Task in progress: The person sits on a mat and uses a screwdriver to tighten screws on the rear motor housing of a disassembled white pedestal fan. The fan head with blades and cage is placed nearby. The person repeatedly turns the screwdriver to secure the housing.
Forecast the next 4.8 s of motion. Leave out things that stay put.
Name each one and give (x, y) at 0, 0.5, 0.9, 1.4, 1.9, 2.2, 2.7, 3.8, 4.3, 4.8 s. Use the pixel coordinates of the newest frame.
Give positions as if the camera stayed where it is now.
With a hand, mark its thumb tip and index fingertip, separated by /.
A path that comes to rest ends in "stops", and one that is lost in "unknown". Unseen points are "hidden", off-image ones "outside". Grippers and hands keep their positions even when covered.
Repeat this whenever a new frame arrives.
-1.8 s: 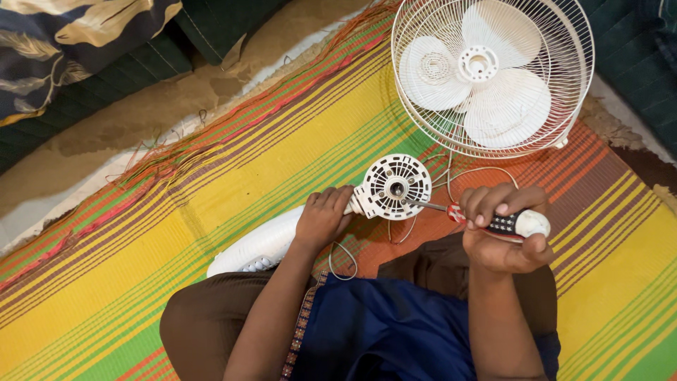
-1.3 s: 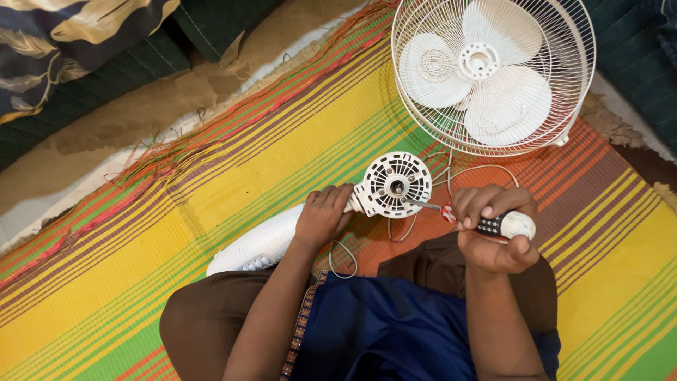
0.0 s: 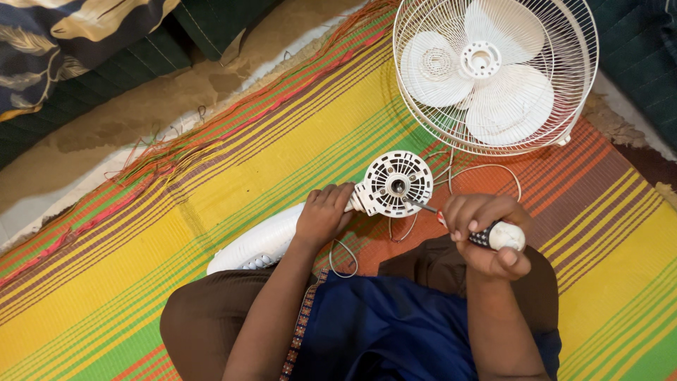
screwdriver with stars-and-stripes handle: (471, 230) (453, 217) (454, 224) (453, 221) (450, 205) (454, 226) (452, 211) (456, 201) (458, 205) (408, 214)
right hand: (508, 255)/(478, 230) (490, 239)/(454, 205) (505, 228)/(450, 213) (448, 244)/(470, 204) (500, 219)/(470, 170) (508, 242)/(462, 214) (473, 238)/(461, 195) (473, 216)/(481, 186) (459, 206)/(499, 194) (404, 236)/(398, 214)

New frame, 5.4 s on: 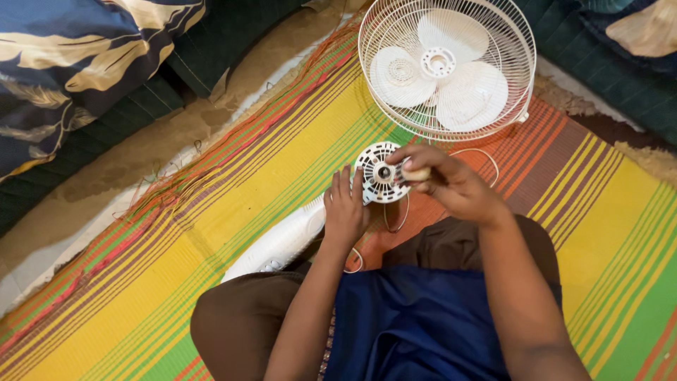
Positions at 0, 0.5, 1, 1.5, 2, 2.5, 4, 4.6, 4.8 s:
screwdriver with stars-and-stripes handle: (407, 174) (424, 168) (423, 164) (418, 158) (422, 161) (419, 169) (341, 187) (338, 204) (347, 199)
left hand: (358, 204)/(356, 171) (358, 199)/(356, 168) (358, 196)/(364, 153) (375, 197)/(351, 155) (398, 194)/(357, 152) (391, 200)/(354, 157) (336, 190)/(350, 180) (355, 194)/(333, 186) (358, 216)/(337, 179)
right hand: (415, 188)/(405, 170) (430, 181)/(437, 151) (435, 174)/(441, 146) (424, 168)/(429, 140) (441, 174)/(438, 139) (420, 155)/(420, 140) (412, 169)/(401, 154) (407, 164)/(398, 152) (408, 163)/(398, 150)

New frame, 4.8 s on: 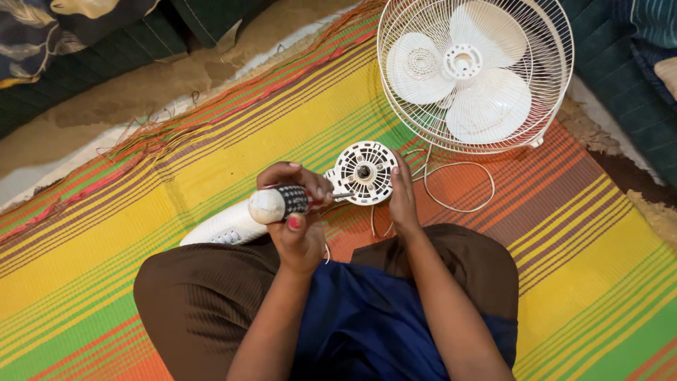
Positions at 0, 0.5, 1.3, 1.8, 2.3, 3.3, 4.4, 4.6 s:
screwdriver with stars-and-stripes handle: (296, 200) (329, 183) (341, 179) (340, 177) (337, 174) (331, 172) (334, 167) (332, 178)
left hand: (300, 222)/(294, 175) (335, 194)/(332, 163) (352, 190)/(345, 161) (352, 187)/(344, 159) (343, 185)/(337, 156) (317, 187)/(337, 154) (361, 174)/(318, 146) (363, 173)/(331, 157)

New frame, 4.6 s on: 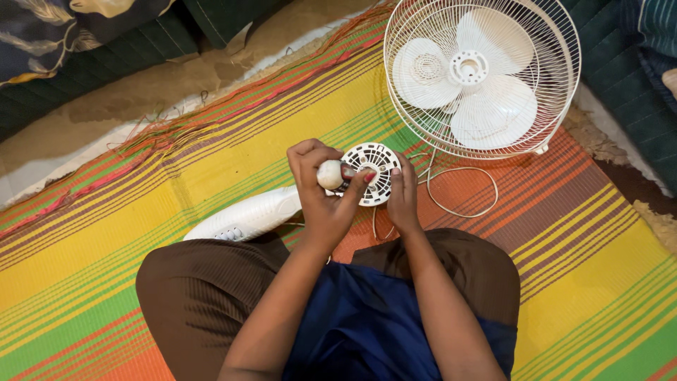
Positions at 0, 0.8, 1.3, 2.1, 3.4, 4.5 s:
screwdriver with stars-and-stripes handle: (338, 174) (342, 160) (333, 170) (346, 171) (345, 162) (349, 166)
white fan motor housing with stand column: (371, 176) (368, 174) (362, 171) (363, 164) stops
small dark screw: hidden hidden hidden hidden (438, 165) (445, 185)
left hand: (369, 170)/(337, 153) (381, 172)/(344, 132) (350, 185)/(332, 152) (367, 192)/(362, 155) (366, 176)/(348, 143) (344, 176)/(353, 143)
right hand: (398, 169)/(394, 153) (394, 171)/(391, 155) (394, 175)/(394, 158) (388, 176)/(398, 158) (434, 169)/(439, 168) (387, 171)/(391, 157)

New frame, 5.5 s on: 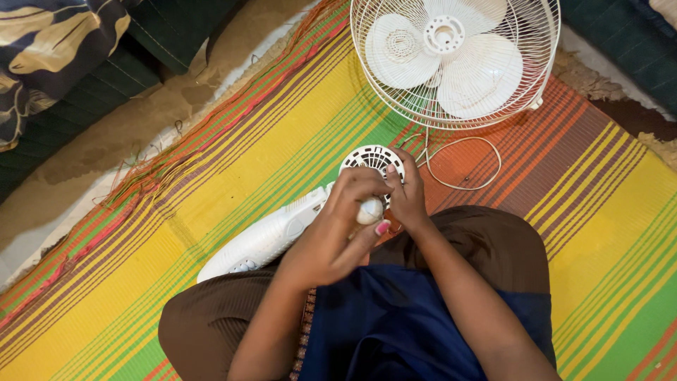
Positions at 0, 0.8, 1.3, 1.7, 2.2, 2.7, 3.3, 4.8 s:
screwdriver with stars-and-stripes handle: (369, 210) (352, 195) (357, 191) (353, 200) (363, 188) (376, 199) (350, 195) (352, 200)
left hand: (381, 225)/(383, 189) (395, 197)/(357, 177) (395, 204)/(352, 168) (373, 214)/(344, 163) (373, 209)/(369, 163) (396, 228)/(368, 173) (395, 206)/(360, 184) (394, 229)/(360, 166)

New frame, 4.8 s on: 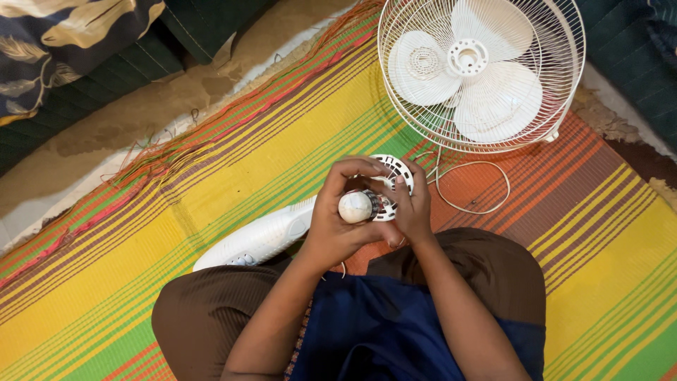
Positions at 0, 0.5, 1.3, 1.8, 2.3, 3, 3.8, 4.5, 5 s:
screwdriver with stars-and-stripes handle: (362, 205) (374, 190) (367, 187) (363, 204) (357, 187) (356, 198) (376, 200) (392, 179) (362, 189)
white fan motor housing with stand column: (384, 186) (387, 183) (385, 186) (384, 184) (383, 187) (379, 184) (384, 208) (383, 183) (388, 177)
left hand: (400, 239)/(374, 172) (394, 212)/(384, 166) (395, 218)/(362, 146) (406, 228)/(373, 177) (381, 196)/(353, 143) (392, 214)/(357, 166) (424, 221)/(379, 190) (399, 207)/(395, 157) (399, 206)/(376, 148)

